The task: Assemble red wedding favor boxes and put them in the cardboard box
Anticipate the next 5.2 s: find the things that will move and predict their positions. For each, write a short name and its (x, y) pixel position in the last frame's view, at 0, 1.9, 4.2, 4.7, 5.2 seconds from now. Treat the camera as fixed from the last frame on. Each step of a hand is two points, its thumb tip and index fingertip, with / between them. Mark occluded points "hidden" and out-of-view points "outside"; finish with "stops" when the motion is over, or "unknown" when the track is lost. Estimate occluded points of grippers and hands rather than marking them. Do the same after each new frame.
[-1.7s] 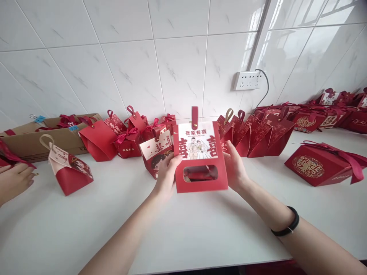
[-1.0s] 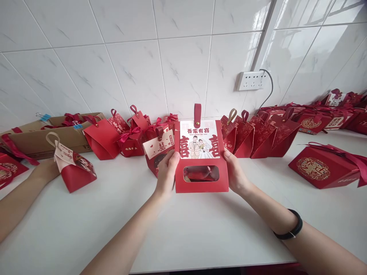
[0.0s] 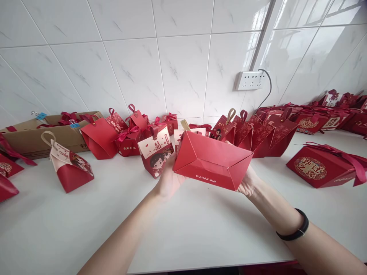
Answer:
red favor box with window: (212, 160) (224, 156) hidden hidden hidden
left hand: (181, 151)/(194, 150) (171, 149)/(179, 150) unknown
right hand: (225, 142)/(213, 152) (252, 165)/(243, 150) unknown

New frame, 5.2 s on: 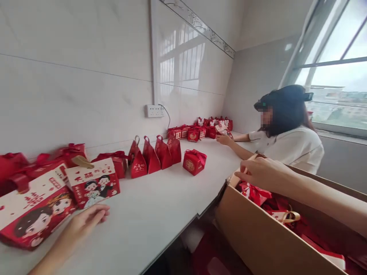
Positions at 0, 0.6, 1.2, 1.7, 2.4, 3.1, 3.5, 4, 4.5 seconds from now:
bride-and-groom favor box with gold loop: (95, 184) (103, 183) (100, 217) (102, 226) (103, 228) (103, 230) (103, 230) (104, 256) (135, 222)
left hand: (111, 210)/(107, 211) (87, 220)/(96, 217) (56, 205)/(63, 195) (85, 207)/(84, 206) (88, 208)/(97, 210) (91, 210)/(93, 212) (90, 208)/(93, 214) (78, 208)/(101, 205) (105, 221)/(118, 211)
right hand: (236, 173)/(246, 179) (108, 180)/(113, 179) (108, 201)/(121, 203) (95, 196)/(98, 193) (94, 204)/(96, 208) (86, 203)/(89, 214) (88, 201)/(92, 208) (111, 183)/(115, 187) (113, 181)/(107, 180)

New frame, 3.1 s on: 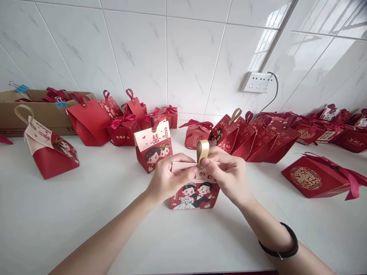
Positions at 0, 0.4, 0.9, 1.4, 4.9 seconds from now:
bride-and-groom favor box with gold loop: (195, 188) (195, 188) (203, 219) (230, 205) hidden
left hand: (198, 167)/(197, 169) (197, 165)/(196, 171) (193, 159)/(203, 166) (215, 189)/(220, 183) unknown
right hand: (201, 159)/(200, 171) (204, 158)/(201, 166) (237, 151)/(230, 157) (225, 148)/(211, 143) unknown

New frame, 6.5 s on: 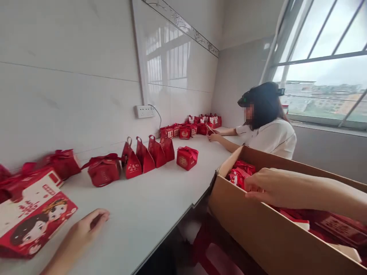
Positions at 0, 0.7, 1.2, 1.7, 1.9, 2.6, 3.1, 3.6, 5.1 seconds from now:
cartoon couple favor box with red loop: (33, 218) (33, 218) (77, 195) (83, 229) (82, 225) (83, 234) (83, 236) (83, 236) (129, 221)
left hand: (108, 215)/(107, 221) (84, 223)/(91, 221) (92, 232)/(91, 239) (45, 212)/(60, 211) (56, 209)/(67, 206) (76, 211)/(75, 214) (78, 213)/(76, 216) (80, 215)/(75, 220) (101, 213)/(116, 217)
right hand: (248, 193)/(256, 202) (57, 207)/(62, 190) (85, 186)/(98, 180) (85, 202)/(97, 199) (82, 203)/(90, 195) (81, 208)/(86, 201) (80, 209)/(89, 203) (78, 211)/(82, 213) unknown

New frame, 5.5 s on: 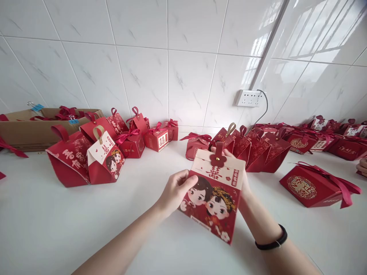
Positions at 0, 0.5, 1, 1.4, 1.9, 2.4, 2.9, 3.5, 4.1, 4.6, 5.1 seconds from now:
cartoon couple favor box with red loop: (212, 195) (195, 193) (192, 194) (193, 195) stops
left hand: (198, 176)/(196, 186) (189, 171)/(187, 167) (189, 169)/(186, 173) (191, 171)/(190, 174) (193, 175)/(191, 181) (194, 177)/(191, 183) (194, 176)/(190, 183) stops
right hand: (227, 151)/(210, 165) (200, 164)/(204, 170) (198, 167)/(203, 172) (198, 170)/(199, 171) (199, 170)/(200, 172) (202, 167)/(202, 175) (202, 167)/(201, 175) (197, 173)/(197, 175) (200, 171)/(196, 173) stops

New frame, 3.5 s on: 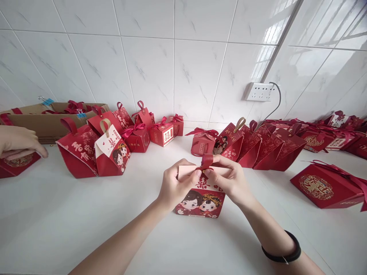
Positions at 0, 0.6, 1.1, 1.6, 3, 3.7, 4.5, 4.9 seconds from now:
left hand: (200, 170)/(197, 176) (201, 170)/(197, 176) (200, 170)/(197, 175) (200, 170)/(194, 175) (201, 170)/(194, 176) (201, 170)/(196, 176) (185, 163)/(190, 166) (189, 165)/(191, 164)
right hand: (204, 168)/(204, 170) (208, 166)/(203, 168) (208, 166)/(204, 168) (207, 166)/(203, 168) (208, 166)/(204, 169) (207, 166)/(202, 170) (211, 160)/(213, 161) (212, 158)/(213, 161)

